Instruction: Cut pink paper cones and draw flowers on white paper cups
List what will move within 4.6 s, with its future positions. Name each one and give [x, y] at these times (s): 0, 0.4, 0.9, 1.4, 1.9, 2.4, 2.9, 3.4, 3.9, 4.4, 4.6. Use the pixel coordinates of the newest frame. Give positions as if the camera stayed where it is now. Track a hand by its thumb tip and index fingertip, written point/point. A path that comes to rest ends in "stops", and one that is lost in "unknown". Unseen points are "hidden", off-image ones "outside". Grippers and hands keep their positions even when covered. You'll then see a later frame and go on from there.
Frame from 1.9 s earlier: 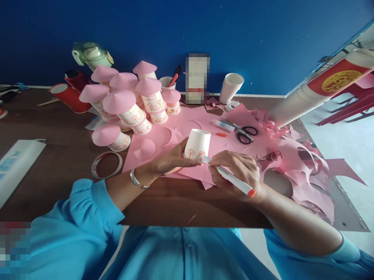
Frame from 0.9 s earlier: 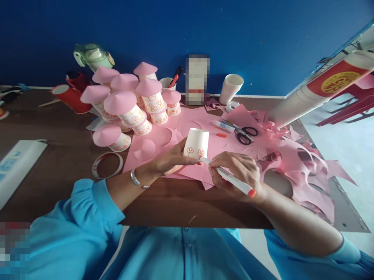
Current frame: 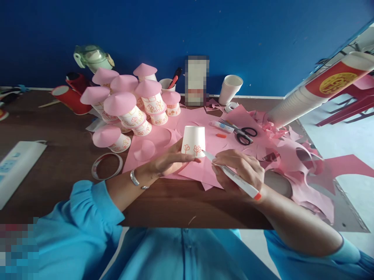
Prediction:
white marker with red end: [233, 176] [227, 171] [234, 172] [233, 172] [231, 174] stops

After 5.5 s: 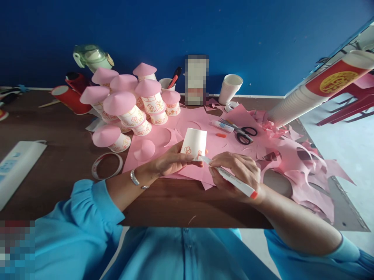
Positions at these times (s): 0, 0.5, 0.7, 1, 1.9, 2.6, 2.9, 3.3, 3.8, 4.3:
white marker with red end: [230, 177] [229, 175] [228, 176] [229, 177] [238, 167] [236, 172] [236, 174] [230, 173] stops
left hand: [196, 158]/[204, 151] [199, 161]/[205, 153] [201, 162]/[206, 154] [198, 162]/[205, 153] [193, 151]/[201, 141] [198, 158]/[205, 151] [193, 155]/[202, 146] [194, 158]/[203, 149] [195, 157]/[202, 153] [197, 159]/[203, 152]
right hand: [212, 165]/[211, 168] [212, 163]/[210, 168] [211, 164]/[210, 168] [211, 165]/[210, 170] [219, 161]/[219, 152] [216, 164]/[218, 158] [217, 163]/[217, 161] [214, 163]/[213, 160] stops

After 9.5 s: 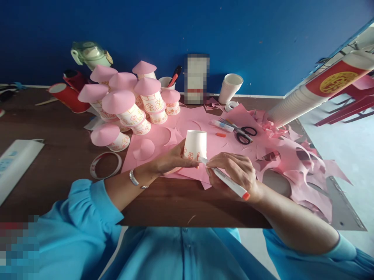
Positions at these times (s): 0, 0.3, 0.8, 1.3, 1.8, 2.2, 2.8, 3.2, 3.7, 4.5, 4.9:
white marker with red end: [224, 178] [226, 175] [225, 178] [226, 179] [226, 177] [225, 177] [226, 178] [235, 178] [233, 166] [236, 171] [236, 170]
left hand: [201, 166]/[203, 150] [201, 165]/[202, 150] [202, 166]/[203, 150] [201, 166]/[202, 150] [201, 167]/[203, 148] [202, 168]/[203, 147] [202, 167]/[202, 150] [201, 166]/[203, 151] [194, 155]/[204, 143] [194, 156]/[203, 144] [190, 156]/[201, 143]
right hand: [210, 165]/[208, 170] [213, 163]/[211, 167] [211, 165]/[210, 171] [212, 166]/[209, 170] [211, 165]/[208, 170] [210, 166]/[207, 169] [211, 167]/[209, 172] [216, 166]/[213, 170] [215, 157]/[215, 152] [217, 162]/[217, 158] [217, 161]/[217, 159]

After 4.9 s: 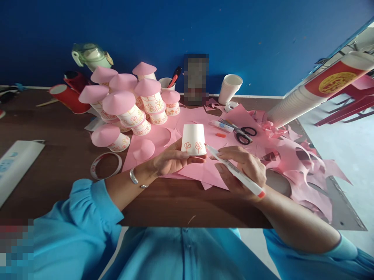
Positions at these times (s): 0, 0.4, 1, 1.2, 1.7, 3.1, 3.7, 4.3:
white paper cup with red flowers: [193, 139] [194, 141] [190, 137] [192, 135] [193, 137] [198, 150] [198, 156] [198, 156]
white marker with red end: [236, 170] [228, 171] [236, 170] [235, 169] [234, 169] [222, 134] [217, 130] [224, 125]
left hand: [190, 156]/[201, 143] [195, 159]/[204, 144] [186, 151]/[196, 143] [185, 150]/[196, 147] [190, 155]/[197, 143] [199, 168]/[198, 140] [200, 158]/[194, 132] [191, 141]/[197, 139]
right hand: [216, 161]/[216, 159] [211, 164]/[211, 158] [217, 162]/[216, 157] [218, 161]/[216, 157] [216, 161]/[216, 158] [211, 146]/[215, 121] [216, 136]/[214, 126] [222, 131]/[221, 123]

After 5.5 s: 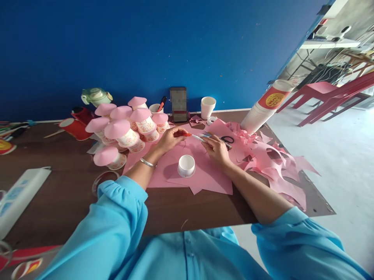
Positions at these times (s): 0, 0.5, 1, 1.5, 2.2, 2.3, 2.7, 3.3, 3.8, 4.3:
white marker with red end: [199, 138] [198, 139] [199, 148] stops
red marker cap: [184, 133] [186, 135] [191, 144] stops
white pen with blue label: [203, 136] [203, 136] [203, 136] [203, 136] [203, 136] [203, 136] [203, 135] [194, 139] [194, 142] [200, 135]
left hand: [190, 137]/[187, 134] [189, 137]/[186, 134] [194, 146]/[192, 145] [176, 117]/[182, 104] [176, 124]/[183, 111] [177, 123]/[183, 109] [176, 123]/[181, 111] [193, 143]/[194, 137] [192, 146]/[194, 143] [186, 147]/[190, 142]
right hand: [204, 142]/[198, 139] [204, 143]/[198, 139] [201, 144]/[197, 145] [207, 143]/[202, 137] [210, 141]/[206, 134] [210, 141]/[205, 135] [210, 141]/[205, 135] [203, 140]/[196, 138] [199, 144]/[195, 142] [209, 134]/[205, 138]

